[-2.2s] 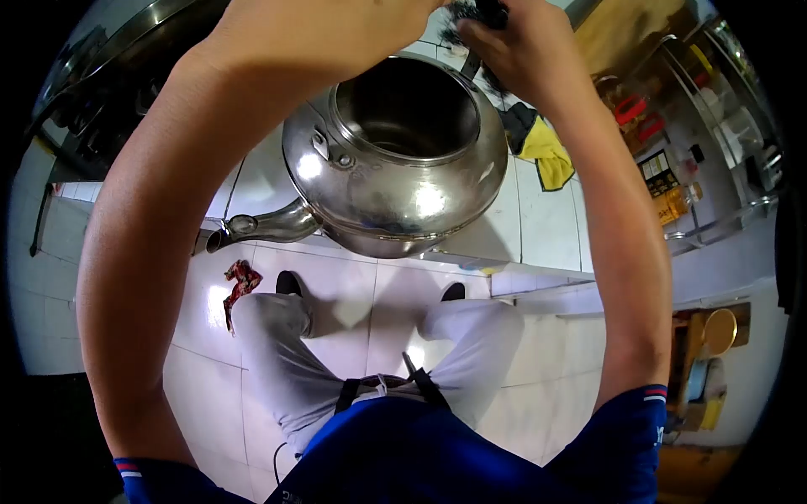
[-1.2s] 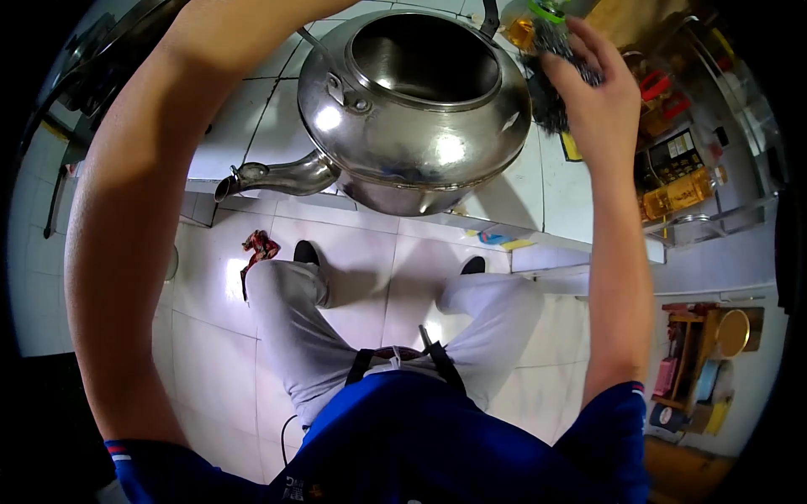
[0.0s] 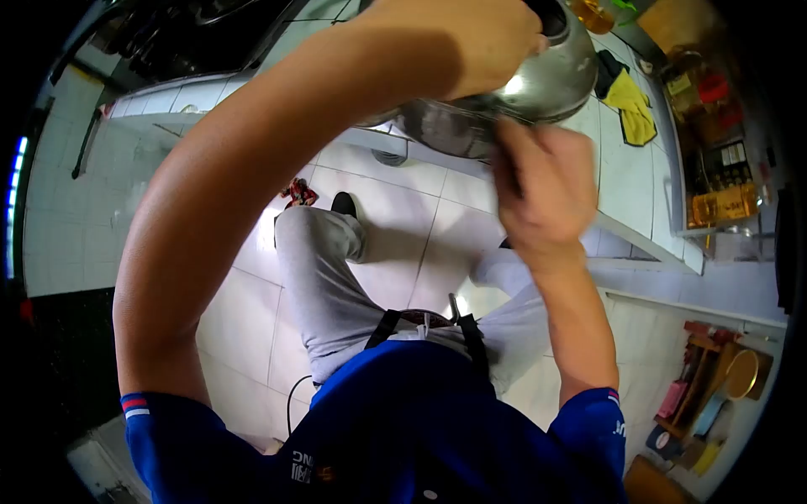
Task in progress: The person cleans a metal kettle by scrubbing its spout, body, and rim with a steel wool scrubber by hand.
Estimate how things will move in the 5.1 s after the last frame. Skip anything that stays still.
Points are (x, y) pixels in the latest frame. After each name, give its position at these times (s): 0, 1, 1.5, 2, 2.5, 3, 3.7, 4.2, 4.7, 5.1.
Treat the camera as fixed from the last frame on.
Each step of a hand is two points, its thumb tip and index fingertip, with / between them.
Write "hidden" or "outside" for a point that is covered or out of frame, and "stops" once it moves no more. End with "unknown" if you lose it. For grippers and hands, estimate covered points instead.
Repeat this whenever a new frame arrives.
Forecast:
stainless steel kettle with black handle: (511, 82) hidden hidden hidden (521, 54) outside outside outside (458, 5) (485, 4)
steel wool scrubber: (504, 157) hidden hidden hidden (546, 179) (562, 164) (537, 119) (599, 65) outside (542, 6)

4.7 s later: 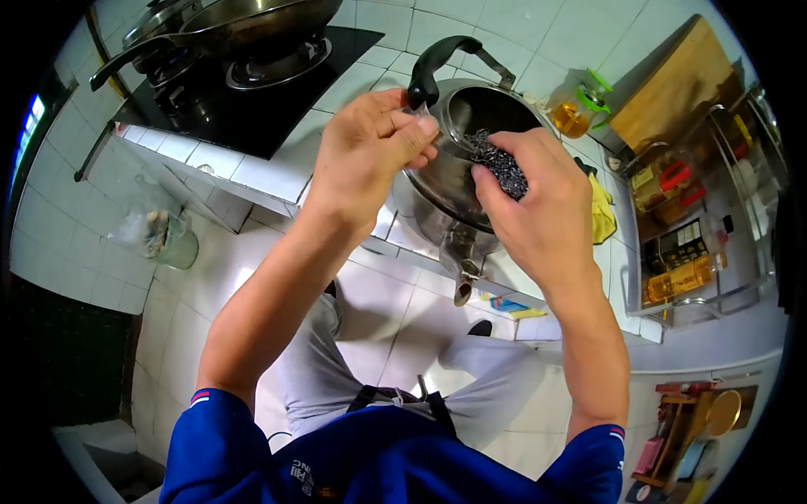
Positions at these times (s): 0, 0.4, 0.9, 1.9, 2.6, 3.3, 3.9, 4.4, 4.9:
stainless steel kettle with black handle: (460, 170) (479, 175) (506, 163) (499, 171) (488, 136) (583, 14) hidden hidden (506, 62)
steel wool scrubber: (499, 164) (520, 171) (596, 242) (587, 281) (591, 238) (660, 207) (745, 158) hidden (602, 180)
left hand: (427, 119)/(412, 100) (438, 114)/(432, 107) (471, 79)/(500, 43) (475, 213)/(482, 159) (442, 177)/(450, 173) (548, 6)/outside unknown
right hand: (480, 174)/(490, 143) (498, 183)/(507, 151) (597, 221)/(599, 205) (582, 273)/(593, 259) (564, 236)/(574, 223) (621, 219)/(622, 203) (742, 141)/(727, 137) unknown

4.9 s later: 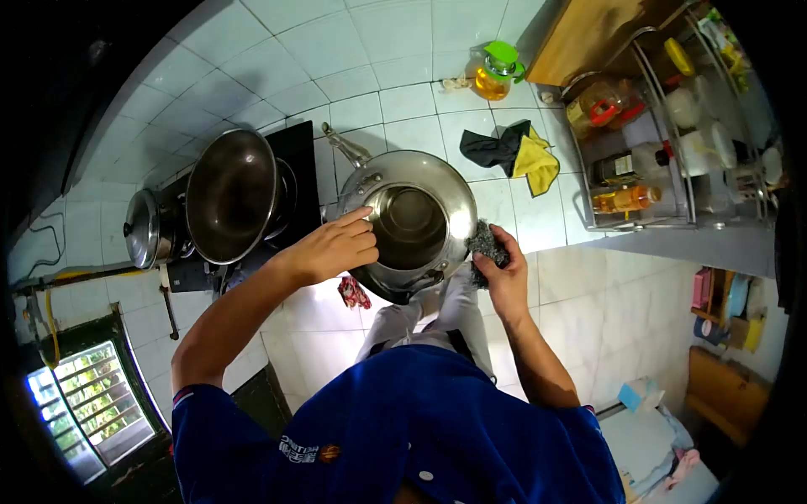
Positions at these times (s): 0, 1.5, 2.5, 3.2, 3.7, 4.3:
stainless steel kettle with black handle: (407, 220) (420, 192) (418, 195) (417, 197) (421, 191) (428, 193)
steel wool scrubber: (487, 249) (460, 181) (426, 143) (418, 149) (504, 220) (458, 230)
left hand: (358, 257)/(362, 257) (455, 239)/(446, 220) (453, 248)/(444, 219) (450, 248)/(444, 225) (436, 258)/(439, 212) (430, 246)/(423, 233)
right hand: (474, 256)/(487, 228) (458, 190)/(453, 178) (427, 153)/(420, 145) (423, 157)/(415, 147) (493, 220)/(505, 209) (458, 234)/(461, 220)

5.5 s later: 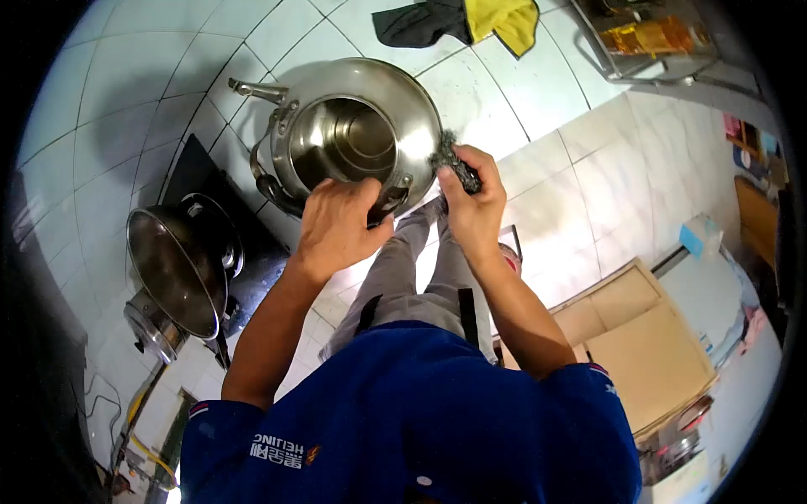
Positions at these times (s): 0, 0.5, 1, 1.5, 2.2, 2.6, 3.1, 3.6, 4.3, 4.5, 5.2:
stainless steel kettle with black handle: (354, 136) (355, 132) (367, 136) (357, 125) (349, 125) (353, 127) (353, 130) (354, 121) (338, 132) (343, 132) (351, 135)
steel wool scrubber: (456, 164) (450, 182) (459, 182) (385, 45) (443, 79) (402, 53) (431, 68) (454, 129) (342, 61) (437, 101) (443, 116)
left hand: (386, 216)/(369, 204) (387, 207)/(370, 195) (396, 218)/(378, 196) (417, 163)/(384, 152) (427, 183)/(392, 160) (428, 182)/(396, 163) (426, 192)/(396, 172) (382, 133)/(372, 142) (385, 141)/(372, 154) (392, 150)/(375, 161) (393, 149)/(375, 163)
right hand: (443, 156)/(454, 141) (431, 175)/(443, 161) (444, 190)/(458, 169) (392, 59)/(393, 46) (420, 80)/(417, 72) (382, 63)/(378, 59) (408, 77)/(406, 69) (441, 135)/(440, 114) (353, 69)/(351, 61) (409, 97)/(407, 88) (417, 111)/(417, 102)

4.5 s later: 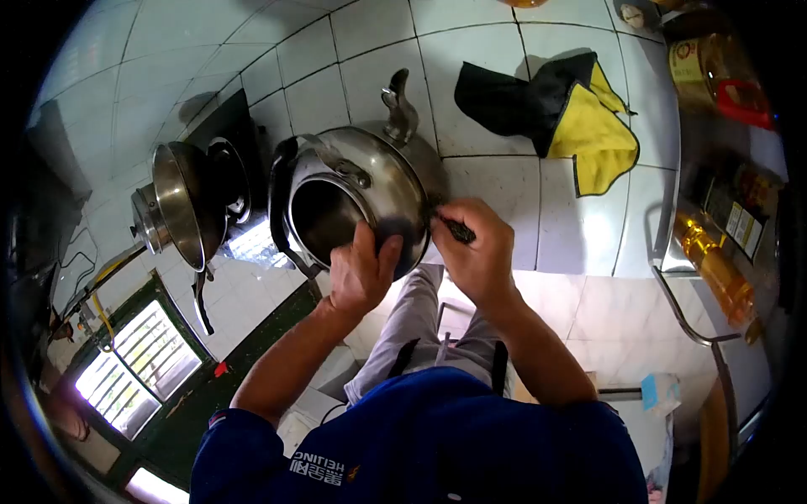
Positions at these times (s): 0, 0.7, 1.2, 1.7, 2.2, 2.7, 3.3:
stainless steel kettle with black handle: (359, 199) (365, 204) (369, 208) (367, 215) (360, 209) (355, 206) (354, 207)
steel wool scrubber: (454, 226) (453, 237) (448, 260) (446, 213) (448, 212) (444, 213) (452, 219)
left hand: (394, 237)/(375, 236) (394, 238)/(374, 238) (391, 240)/(372, 239) (394, 255)/(368, 248) (389, 266)/(365, 250) (387, 267)/(364, 247) (378, 269)/(357, 246)
right hand: (431, 206)/(437, 194) (432, 221)/(439, 210) (431, 242)/(437, 234) (436, 202)/(442, 190) (438, 194)/(444, 185) (437, 195)/(440, 187) (441, 207)/(444, 201)

